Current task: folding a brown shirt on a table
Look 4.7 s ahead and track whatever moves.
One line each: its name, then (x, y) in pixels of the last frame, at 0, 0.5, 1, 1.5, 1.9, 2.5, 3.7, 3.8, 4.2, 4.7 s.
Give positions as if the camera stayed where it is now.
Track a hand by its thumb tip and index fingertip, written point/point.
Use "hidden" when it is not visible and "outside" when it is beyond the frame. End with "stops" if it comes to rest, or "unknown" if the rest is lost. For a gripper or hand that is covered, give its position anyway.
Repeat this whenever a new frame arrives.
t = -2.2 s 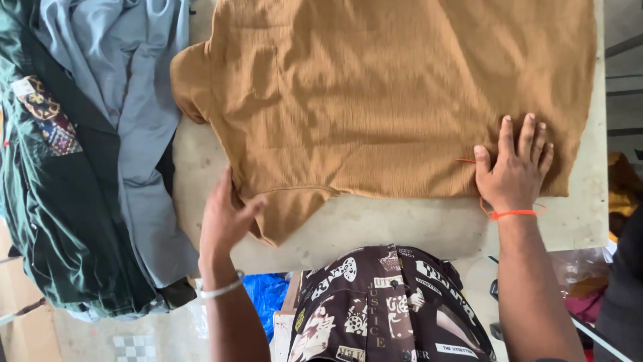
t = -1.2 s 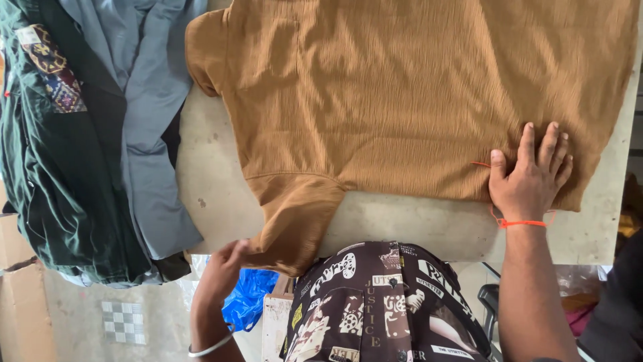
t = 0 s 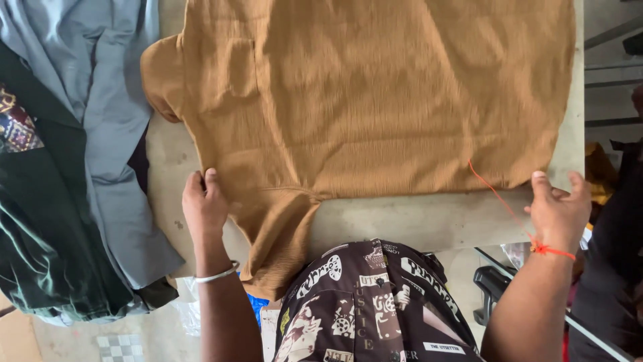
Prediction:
brown shirt: (367, 85) (365, 93) (365, 98) (364, 109) (360, 112) (366, 98) (367, 86) (369, 85) (373, 94) (375, 102)
left hand: (213, 170)/(213, 182) (207, 181)/(205, 183) (214, 196)/(184, 178) (198, 219)/(202, 212) (206, 241)/(209, 221) (190, 182)/(194, 180) (209, 124)/(200, 110) (212, 134)/(194, 112) (208, 154)/(195, 132) (211, 163)/(196, 143)
right hand: (535, 176)/(571, 173) (532, 189)/(536, 188) (554, 198)/(588, 190) (570, 217)/(567, 207) (561, 219)/(559, 211) (584, 179)/(584, 180) (522, 140)/(566, 109) (502, 136)/(550, 106) (492, 149)/(532, 120) (491, 155)/(528, 127)

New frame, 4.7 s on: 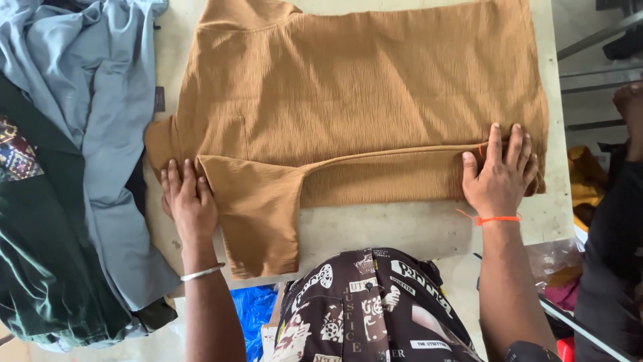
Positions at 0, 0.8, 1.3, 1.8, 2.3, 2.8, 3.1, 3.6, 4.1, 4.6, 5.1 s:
brown shirt: (354, 113) (353, 110) (355, 112) (352, 111) (353, 113) (347, 112) (348, 114) (349, 114) (339, 117) (342, 118) (349, 115)
left hand: (199, 181)/(184, 162) (233, 221)/(235, 217) (262, 208)/(279, 188) (256, 214)/(263, 224) (252, 203)/(225, 177) (248, 212)/(248, 193) (220, 181)/(225, 173) (214, 175)/(219, 178) (254, 318)/(235, 234) (207, 330)/(220, 304) (180, 244)/(179, 227)
right hand: (465, 155)/(496, 126) (466, 149)/(504, 120) (368, 224)/(342, 185) (362, 196)/(354, 181) (353, 171)/(345, 146) (358, 178)/(357, 121) (372, 175)/(347, 147) (343, 173)/(356, 163) (303, 339)/(287, 303) (437, 183)/(432, 167) (470, 240)/(456, 218)

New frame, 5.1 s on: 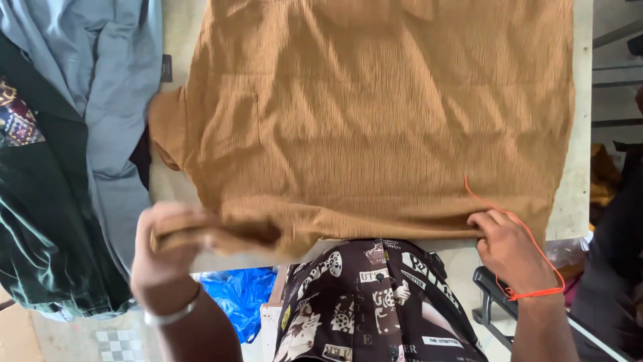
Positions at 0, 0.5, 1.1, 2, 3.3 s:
brown shirt: (372, 109) (365, 109) (366, 105) (368, 120) (376, 128)
left hand: (194, 231)/(193, 213) (226, 99)/(222, 96) (248, 233)/(241, 219) (216, 215)/(217, 216) (224, 211)/(216, 199)
right hand: (481, 243)/(469, 220) (512, 223)/(503, 207) (515, 199)/(507, 191) (520, 239)/(507, 230) (301, 128)/(316, 81)

